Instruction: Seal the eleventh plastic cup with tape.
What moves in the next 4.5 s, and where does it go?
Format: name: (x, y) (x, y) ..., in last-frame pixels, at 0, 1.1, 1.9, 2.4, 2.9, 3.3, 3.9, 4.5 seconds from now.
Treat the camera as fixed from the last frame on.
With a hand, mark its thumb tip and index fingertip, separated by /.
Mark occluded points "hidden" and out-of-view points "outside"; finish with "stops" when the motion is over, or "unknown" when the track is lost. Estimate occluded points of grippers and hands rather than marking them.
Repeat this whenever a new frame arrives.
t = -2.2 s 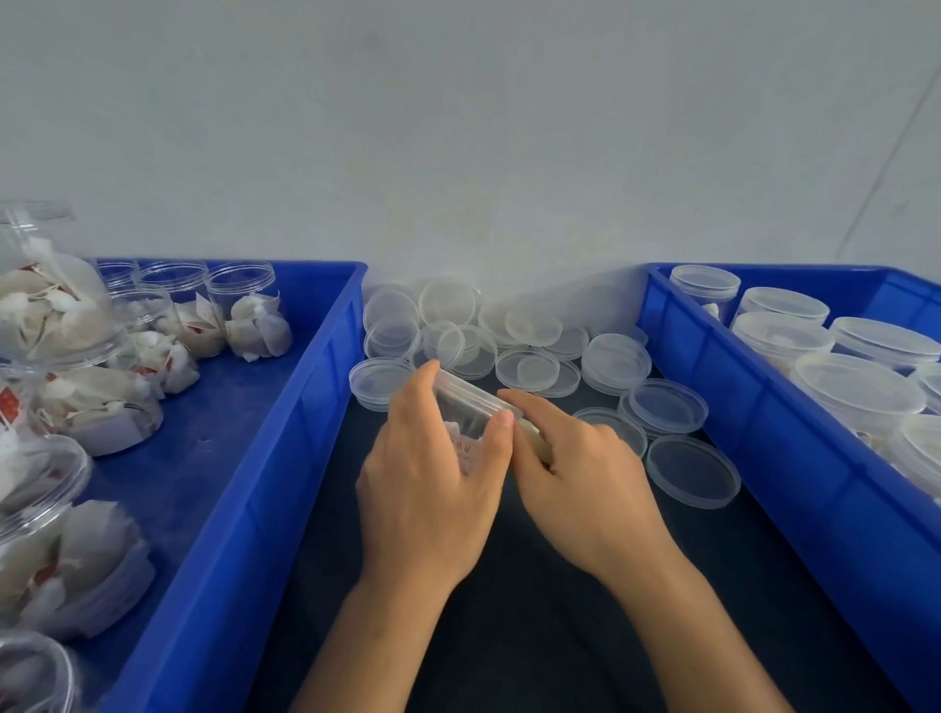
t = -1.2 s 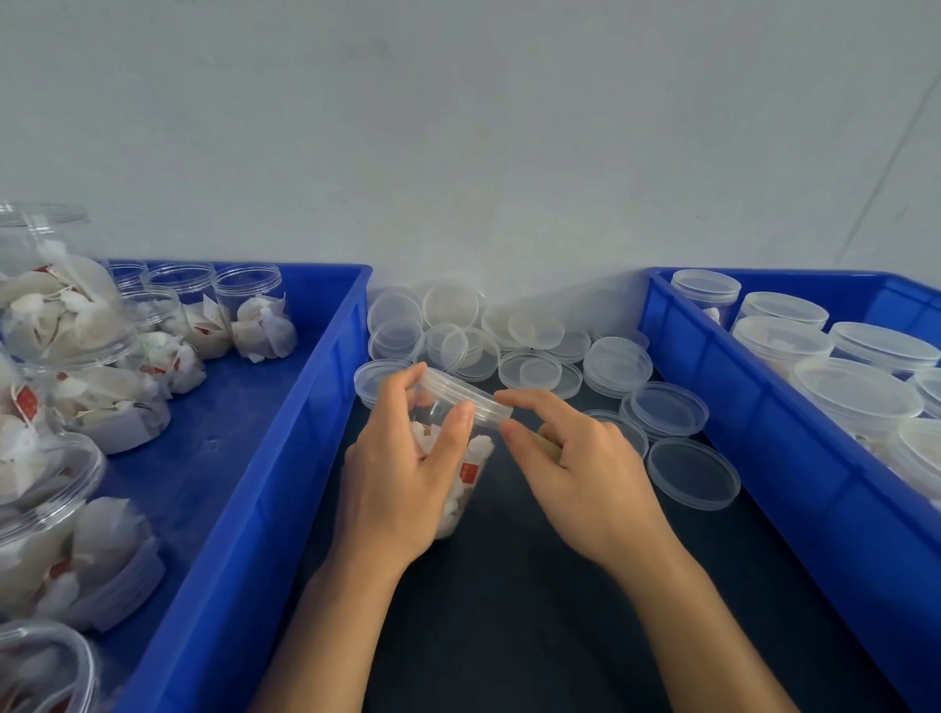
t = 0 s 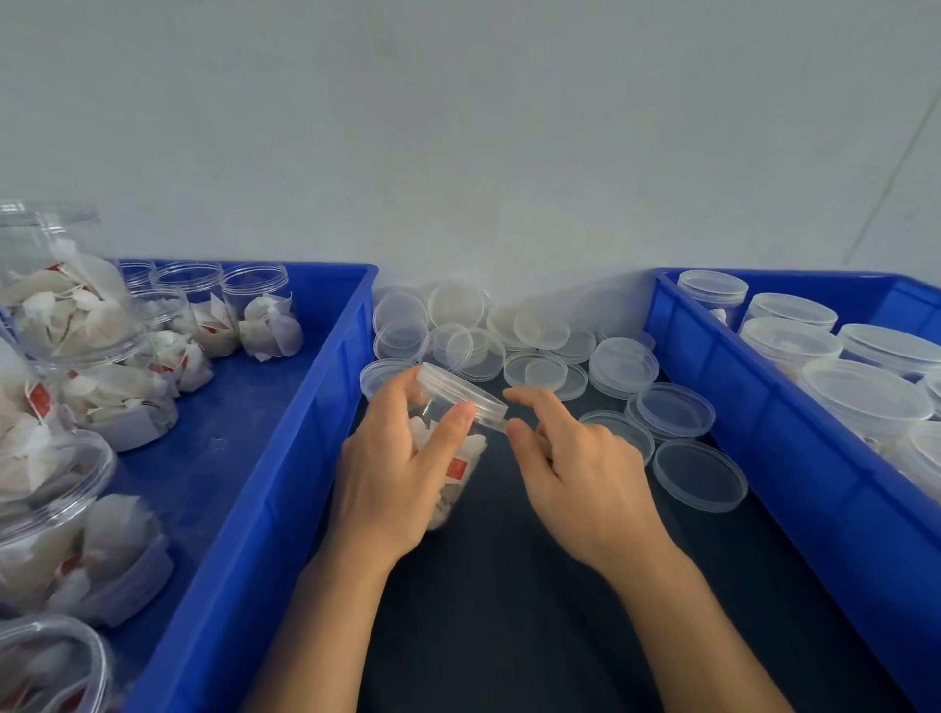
clear lidded plastic cup of tea bags: (450, 447) (452, 459) (453, 476) (456, 467) (448, 460) (453, 466) (449, 471) (446, 470)
roll of clear tape: (543, 445) hidden hidden (546, 451) (525, 430) (548, 443) (545, 448) (530, 431)
left hand: (463, 403)/(442, 381) (477, 407)/(451, 385) (456, 404)/(467, 398) (458, 402)/(442, 373) (458, 399)/(430, 371) (461, 403)/(443, 380) (466, 407)/(447, 388) (461, 404)/(435, 373)

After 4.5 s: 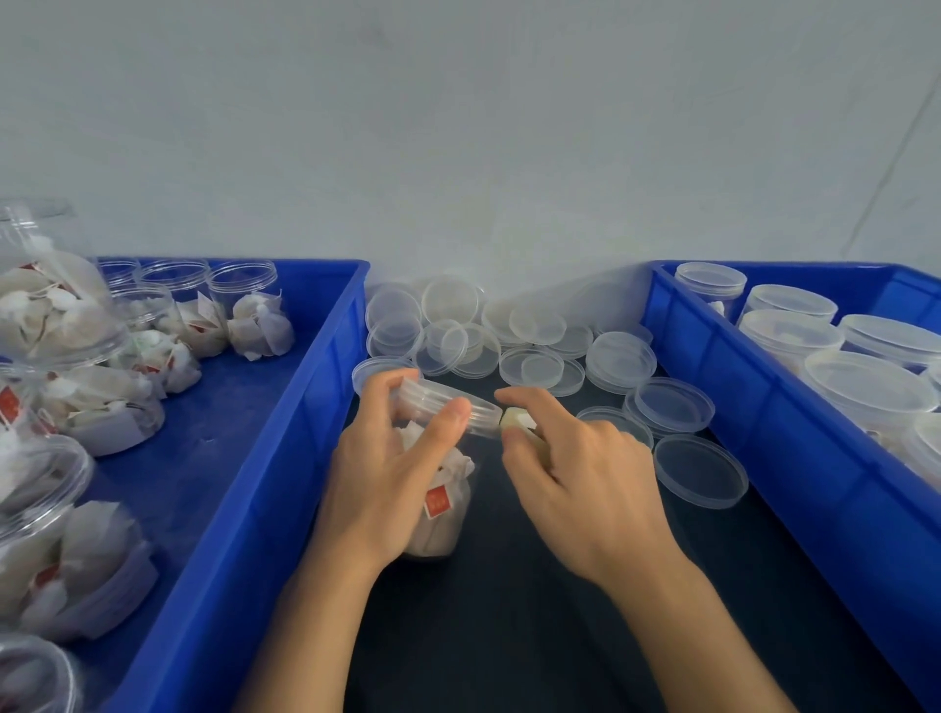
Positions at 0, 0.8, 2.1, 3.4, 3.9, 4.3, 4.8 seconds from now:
clear lidded plastic cup of tea bags: (440, 470) (451, 483) (456, 490) (454, 492) (446, 478) (448, 476) (454, 442)
roll of clear tape: (526, 429) (532, 446) (543, 449) (539, 445) (507, 455) (540, 449) (544, 439)
left hand: (454, 402)/(427, 370) (446, 399)/(431, 383) (474, 421)/(441, 367) (453, 410)/(445, 399) (487, 430)/(429, 387) (495, 430)/(436, 391) (510, 421)/(429, 391)
right hand: (520, 431)/(495, 395) (496, 425)/(488, 405) (501, 428)/(493, 412) (512, 431)/(493, 409) (503, 429)/(500, 440) (503, 435)/(508, 445) (511, 421)/(510, 426)

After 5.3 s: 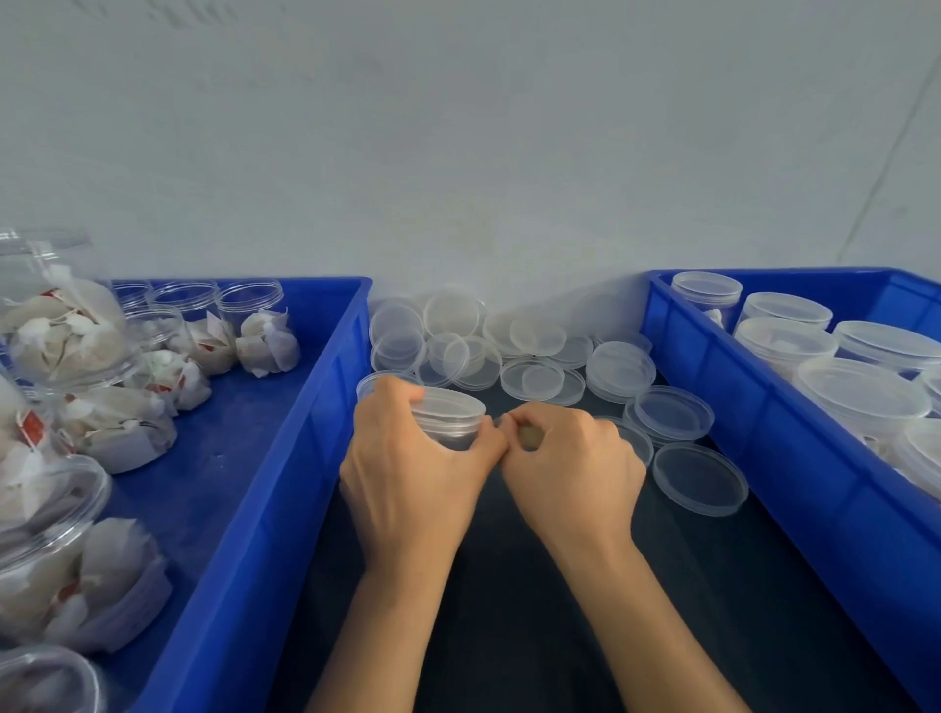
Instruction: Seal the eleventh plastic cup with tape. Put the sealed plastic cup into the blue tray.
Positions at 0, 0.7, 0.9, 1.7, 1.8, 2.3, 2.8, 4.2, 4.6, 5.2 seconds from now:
clear lidded plastic cup of tea bags: (444, 438) (389, 431) (378, 431) (378, 431) (378, 431) (378, 431) (378, 431) (416, 419) (476, 415) (668, 208)
roll of clear tape: (531, 437) (548, 435) (532, 447) (525, 454) (525, 455) (539, 449) (553, 453) (529, 516) stops
left hand: (498, 422)/(420, 401) (448, 421)/(380, 385) (458, 423)/(381, 366) (488, 429)/(480, 433) (486, 431)/(480, 439) (498, 430)/(503, 443) (505, 434)/(495, 447) (476, 441)/(374, 381) (527, 456)/(433, 370) (519, 447)/(489, 395)
right hand: (506, 419)/(508, 434) (526, 406)/(519, 409) (505, 421)/(495, 419) (547, 456)/(492, 436) (545, 455)/(490, 437) (570, 443)/(540, 407) (544, 447)/(547, 424) (463, 432)/(477, 372) (453, 434)/(465, 353) (661, 158)/(703, 138)

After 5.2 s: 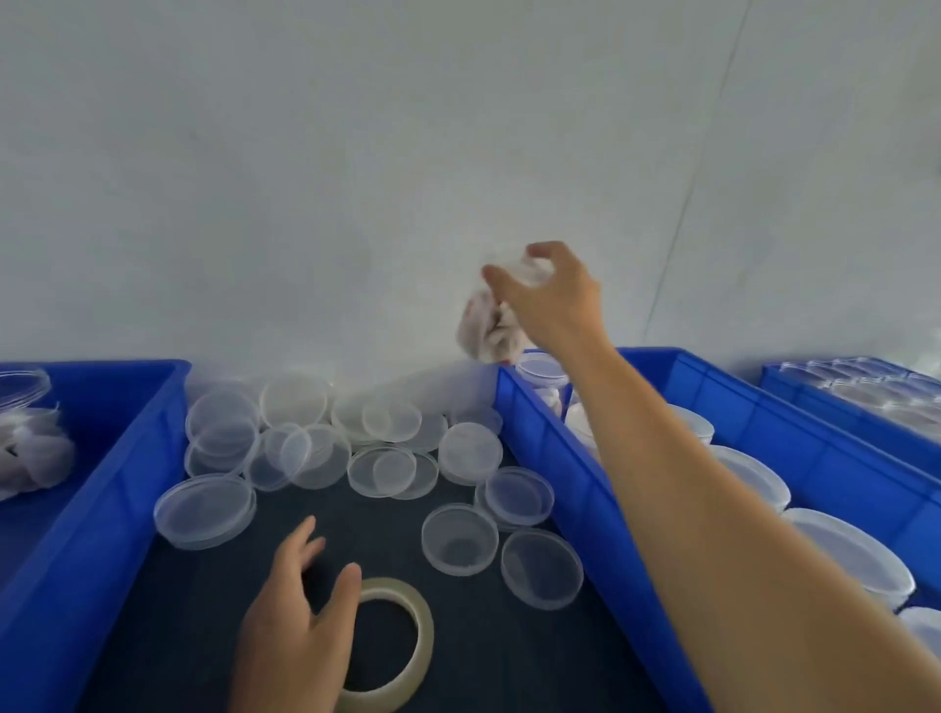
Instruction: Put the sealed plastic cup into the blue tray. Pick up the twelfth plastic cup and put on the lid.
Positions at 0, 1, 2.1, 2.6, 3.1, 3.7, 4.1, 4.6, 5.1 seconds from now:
clear lidded plastic cup of tea bags: (497, 312) (544, 335) hidden hidden (543, 331) stops
clear plastic cup of tea bags: (26, 434) (26, 434) (26, 434) (2, 434) outside (261, 522) (202, 525) (207, 524) (243, 522)
round translucent plastic lid: hidden hidden hidden hidden hidden hidden (262, 459) (288, 467) (328, 395)
right hand: (488, 266)/(525, 248) (531, 310)/(565, 276) outside outside (46, 328)/(9, 335) (275, 536)/(257, 543) (289, 486)/(252, 461) (260, 508)/(258, 507) (359, 402)/(346, 414)

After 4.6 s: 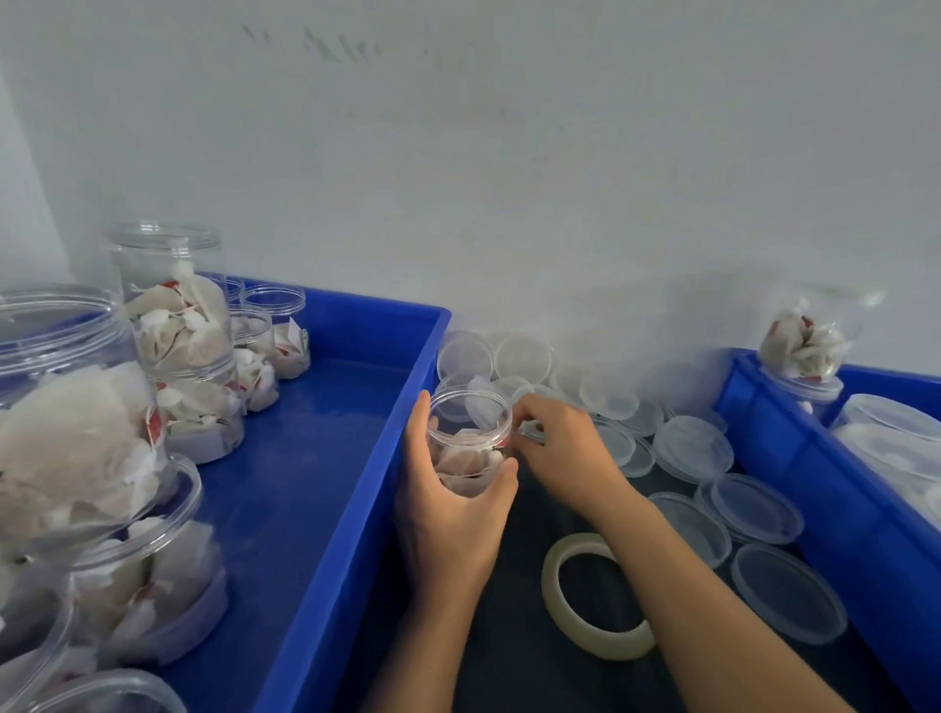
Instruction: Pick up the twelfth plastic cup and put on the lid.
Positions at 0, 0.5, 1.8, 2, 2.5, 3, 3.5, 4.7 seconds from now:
clear plastic cup of tea bags: (469, 442) (499, 449) (546, 486) (544, 493) (548, 488) (549, 484) (559, 489) (507, 466)
round translucent plastic lid: (535, 413) (604, 352) (569, 454) (565, 463) (573, 459) (573, 466) (569, 475) (513, 437)
left hand: (511, 465)/(428, 393) (542, 479)/(468, 393) (597, 525)/(523, 423) (591, 538)/(524, 423) (593, 513)/(520, 420) (584, 515)/(524, 426) (589, 504)/(544, 429) (555, 494)/(455, 411)
right hand: (507, 442)/(509, 441) (634, 365)/(619, 373) (591, 467)/(577, 429) (596, 473)/(570, 436) (574, 482)/(580, 449) (554, 483)/(590, 426) (545, 496)/(586, 424) (602, 551)/(600, 527)

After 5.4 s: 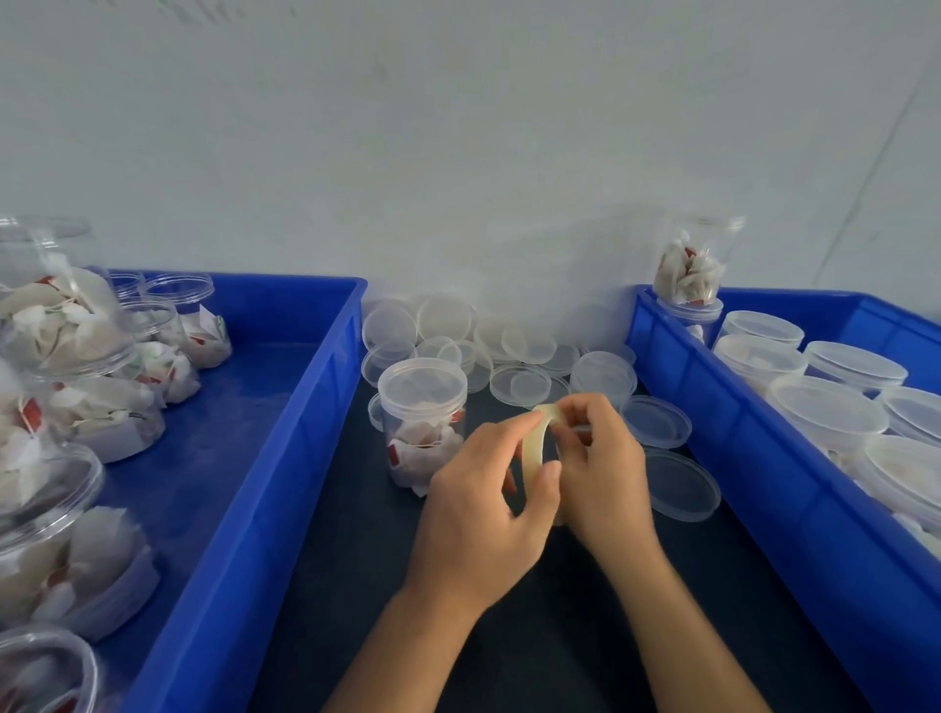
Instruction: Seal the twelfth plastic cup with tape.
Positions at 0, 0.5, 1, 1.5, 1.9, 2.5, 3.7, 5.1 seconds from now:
roll of clear tape: (543, 463) (547, 450) (540, 450) (534, 463) (567, 429) (544, 427) (518, 456) (536, 453)
left hand: (553, 456)/(541, 406) (524, 439)/(521, 407) (503, 434)/(518, 427) (500, 420)/(541, 454) (541, 448)/(547, 444) (510, 436)/(509, 429) (487, 428)/(484, 427) (473, 430)/(414, 356)
right hand: (554, 432)/(552, 416) (569, 416)/(566, 400) (561, 418)/(563, 405) (535, 430)/(541, 407) (581, 411)/(590, 427) (563, 424)/(575, 440) (492, 441)/(494, 410) (504, 437)/(499, 445)

